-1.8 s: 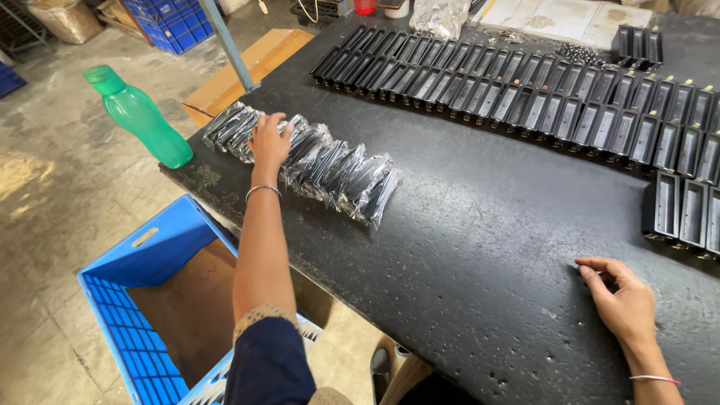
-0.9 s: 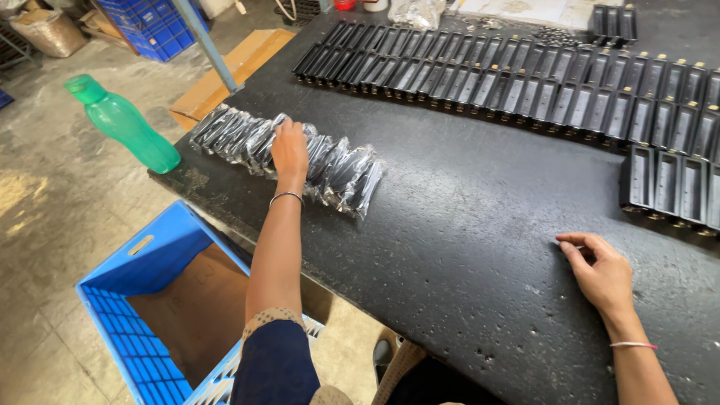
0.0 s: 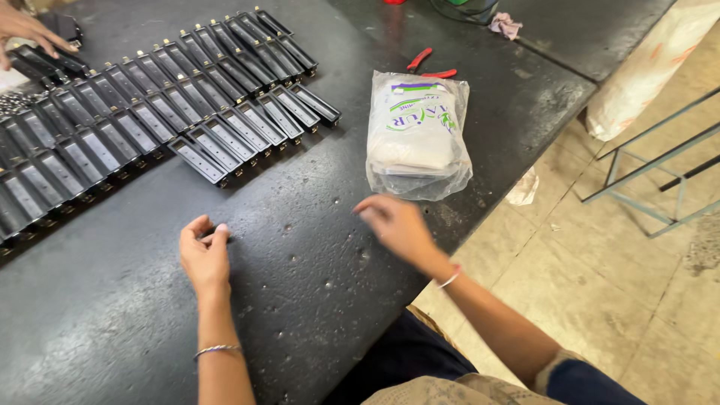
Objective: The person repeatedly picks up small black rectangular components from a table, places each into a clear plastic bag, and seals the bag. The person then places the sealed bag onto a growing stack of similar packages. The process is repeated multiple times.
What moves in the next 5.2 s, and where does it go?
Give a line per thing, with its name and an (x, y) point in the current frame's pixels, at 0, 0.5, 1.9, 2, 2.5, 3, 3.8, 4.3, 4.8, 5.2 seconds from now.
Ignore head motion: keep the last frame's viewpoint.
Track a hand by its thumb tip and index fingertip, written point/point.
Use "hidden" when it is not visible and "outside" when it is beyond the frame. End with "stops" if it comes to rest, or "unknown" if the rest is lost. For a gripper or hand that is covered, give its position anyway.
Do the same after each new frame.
clear plastic bag: hidden hidden hidden hidden (397, 271) (281, 320) (284, 334) (298, 350) (308, 350) (309, 348)
left hand: (221, 226)/(203, 214) (224, 244)/(216, 236) (418, 179)/(412, 158) (417, 184)/(410, 169) (403, 221)/(402, 202) (210, 304)/(212, 275) (211, 292)/(223, 303) (235, 302)/(236, 301) (254, 294)/(256, 298) (230, 301)/(242, 309)
right hand: (370, 219)/(365, 214) (402, 168)/(406, 165) (419, 150)/(424, 149) (419, 164)/(421, 161) (402, 262)/(395, 263) (248, 293)/(244, 293) (248, 261)/(263, 274) (257, 295)/(258, 290) (262, 282)/(278, 286) (267, 297)/(265, 296)

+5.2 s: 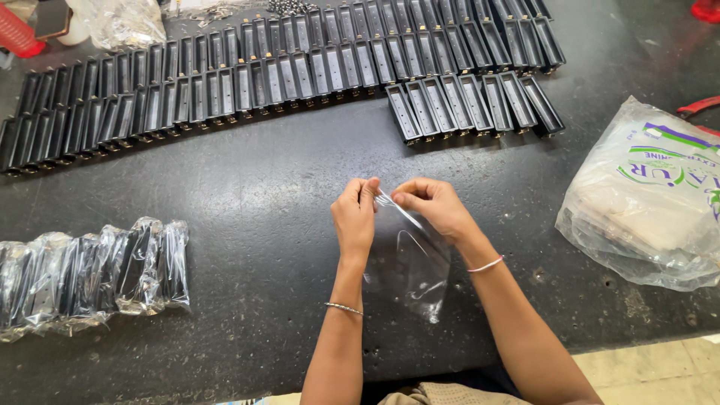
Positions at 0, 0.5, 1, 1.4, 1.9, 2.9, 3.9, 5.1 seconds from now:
black rectangular component: (403, 113) (403, 113) (403, 113) (403, 113) (403, 113) (403, 113) (413, 174) (374, 195)
clear plastic bag: (407, 254) (410, 265) (398, 249) (396, 259) (344, 186) (314, 192) (296, 180) (325, 191)
left hand: (376, 180)/(378, 193) (364, 182)/(369, 189) (346, 183)/(356, 203) (349, 187)/(351, 197) (363, 186)/(352, 176) (339, 188)/(335, 180) (340, 185)/(343, 161) (360, 198)/(371, 169)
right hand: (400, 196)/(397, 197) (403, 199)/(394, 199) (435, 180)/(427, 202) (416, 196)/(416, 211) (367, 221)/(360, 206) (365, 235)/(360, 211) (434, 164)/(433, 168) (389, 191)/(383, 196)

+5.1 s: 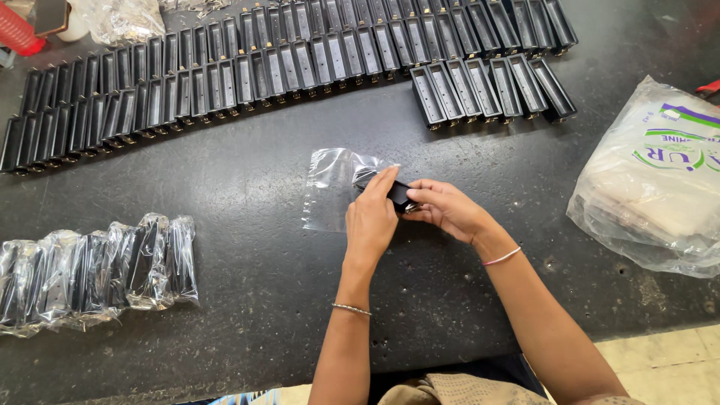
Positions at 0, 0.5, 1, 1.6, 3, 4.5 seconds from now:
black rectangular component: (391, 191) (363, 191) (363, 189) (364, 180) (366, 207) (367, 222)
clear plastic bag: (347, 191) (363, 189) (361, 188) (365, 181) (379, 195) (367, 220)
left hand: (383, 198)/(393, 167) (400, 203)/(414, 165) (401, 202)/(411, 162) (410, 203)/(418, 161) (355, 183)/(350, 160) (347, 181)/(343, 187)
right hand: (412, 189)/(404, 194) (400, 202)/(395, 194) (398, 210)/(396, 208) (404, 212)/(404, 214) (387, 207)/(385, 201) (378, 200)/(375, 192)

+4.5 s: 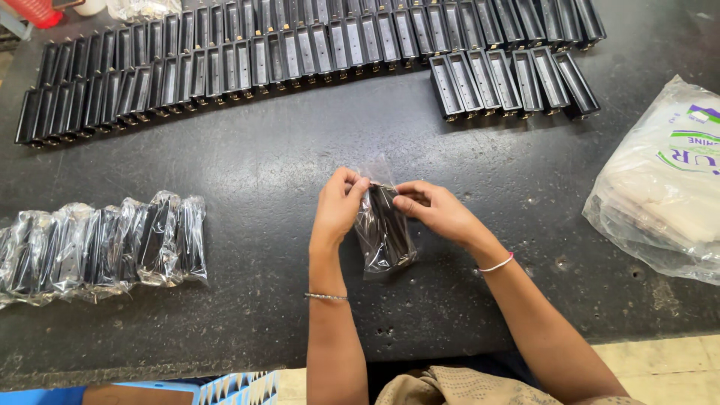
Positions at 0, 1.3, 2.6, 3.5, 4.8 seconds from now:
black rectangular component: (386, 223) (396, 200) (399, 205) (405, 210) (411, 207)
clear plastic bag: (384, 219) (395, 197) (400, 203) (406, 208) (412, 204)
left hand: (366, 180)/(361, 185) (385, 173)/(377, 173) (409, 178)/(411, 161) (421, 191)/(416, 171) (425, 184)/(426, 167)
right hand: (397, 201)/(393, 192) (404, 192)/(398, 167) (430, 173)/(427, 149) (436, 185)/(431, 166) (452, 170)/(435, 161)

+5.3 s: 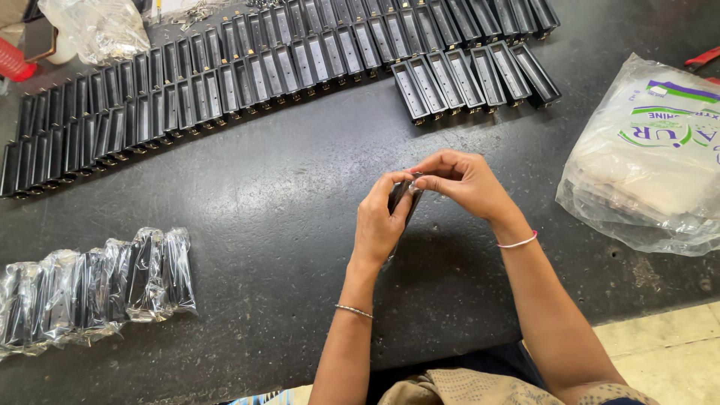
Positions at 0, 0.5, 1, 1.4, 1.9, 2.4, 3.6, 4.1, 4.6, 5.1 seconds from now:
black rectangular component: (399, 209) (401, 210) (403, 212) (397, 209) (399, 213) (399, 214) (326, 193) (195, 234) (188, 238) (146, 268)
clear plastic bag: (401, 208) (402, 209) (404, 211) (398, 208) (400, 213) (401, 214) (327, 190) (196, 232) (188, 236) (146, 268)
left hand: (411, 188)/(408, 176) (408, 190)/(400, 171) (413, 190)/(411, 172) (403, 182)/(398, 170) (410, 188)/(398, 172) (407, 187)/(391, 172) (322, 220)/(303, 199) (175, 254)/(150, 242) (163, 256)/(140, 244) (274, 225)/(223, 203)
right hand: (420, 183)/(414, 171) (416, 175)/(415, 168) (418, 169)/(417, 163) (426, 168)/(412, 162) (419, 179)/(411, 168) (421, 178)/(407, 171) (423, 182)/(410, 171) (423, 186)/(411, 177) (423, 189)/(410, 181) (474, 268)/(464, 258)

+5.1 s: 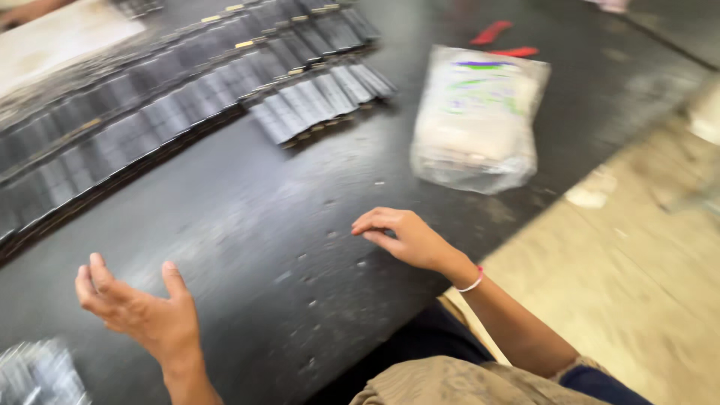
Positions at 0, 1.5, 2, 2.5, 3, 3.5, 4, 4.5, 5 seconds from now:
clear plastic bag: hidden (425, 176) (416, 199) (278, 254) (227, 257) (254, 267) (264, 262) (273, 268) (267, 277)
left hand: (171, 269)/(98, 263) (240, 238)/(213, 213) (261, 243)/(228, 208) (243, 256)/(237, 244) (167, 233)/(171, 229) (202, 225)/(199, 223) (195, 222)/(204, 227) (209, 216)/(220, 209) (215, 221)/(225, 225)
right hand: (368, 235)/(357, 230) (392, 199)/(399, 191) (369, 210)/(373, 204) (256, 205)/(253, 206) (254, 186)/(253, 177) (239, 199)/(240, 198) (241, 193)/(255, 207) (238, 194)/(264, 215) (251, 199)/(253, 213)

